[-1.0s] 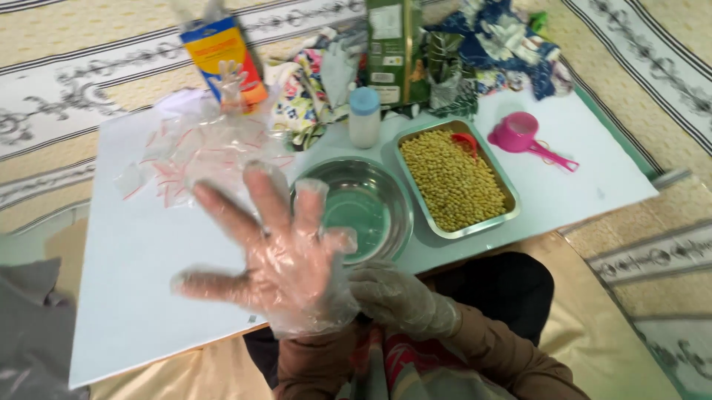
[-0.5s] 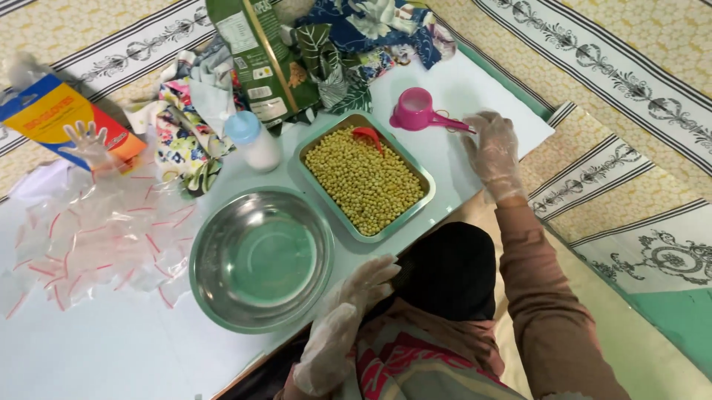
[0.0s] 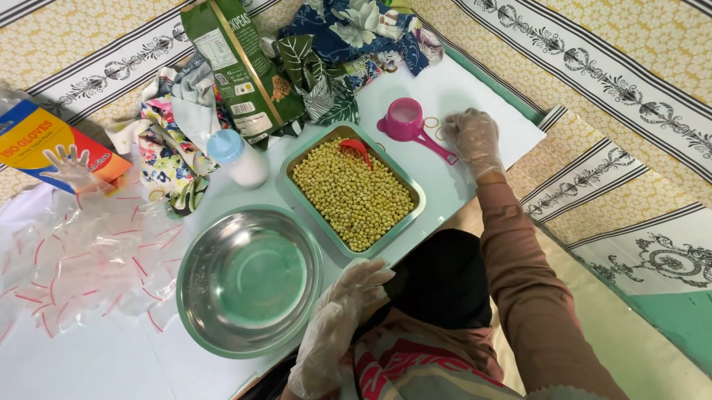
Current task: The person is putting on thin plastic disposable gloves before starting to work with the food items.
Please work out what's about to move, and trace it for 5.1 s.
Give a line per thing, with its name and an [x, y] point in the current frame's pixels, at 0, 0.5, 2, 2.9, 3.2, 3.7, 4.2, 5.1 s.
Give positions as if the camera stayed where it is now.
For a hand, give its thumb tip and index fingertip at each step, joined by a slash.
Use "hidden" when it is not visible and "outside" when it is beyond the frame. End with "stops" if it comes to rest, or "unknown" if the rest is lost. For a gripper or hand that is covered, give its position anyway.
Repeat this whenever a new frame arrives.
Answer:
thin yellow rubber band: [444, 132] [390, 159] hidden outside [202, 396] outside [162, 378] [190, 354]
left hand: [335, 306]/[373, 265] [336, 316]/[326, 241] [221, 391]/[203, 346] outside/[48, 305] [64, 384]/[111, 281] [135, 305]/[33, 313] [112, 252]/[61, 267] [118, 282]/[96, 243]
right hand: [448, 126]/[448, 124] [396, 157]/[396, 163] [292, 326]/[274, 305] outside [250, 365]/[231, 359] outside [182, 365]/[188, 360] [213, 377]/[206, 335]

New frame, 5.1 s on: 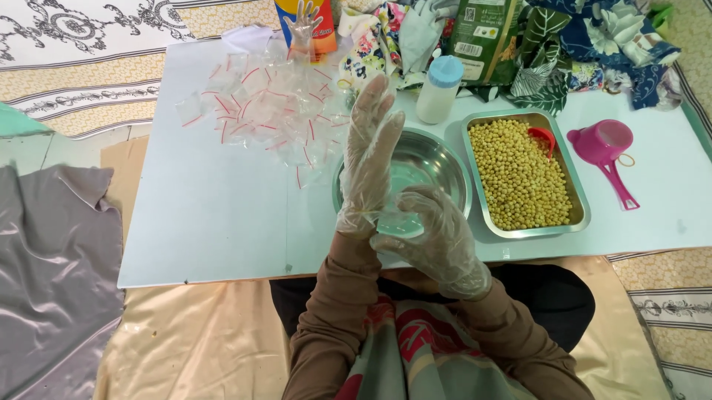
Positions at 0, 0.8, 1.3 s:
thin yellow rubber band: [372, 212] [353, 214] [343, 195]
left hand: [396, 117]/[378, 80] [347, 120]/[340, 70] [293, 111]/[323, 61]
right hand: [376, 242]/[399, 205] [369, 251]/[364, 236] [357, 261]/[365, 264]

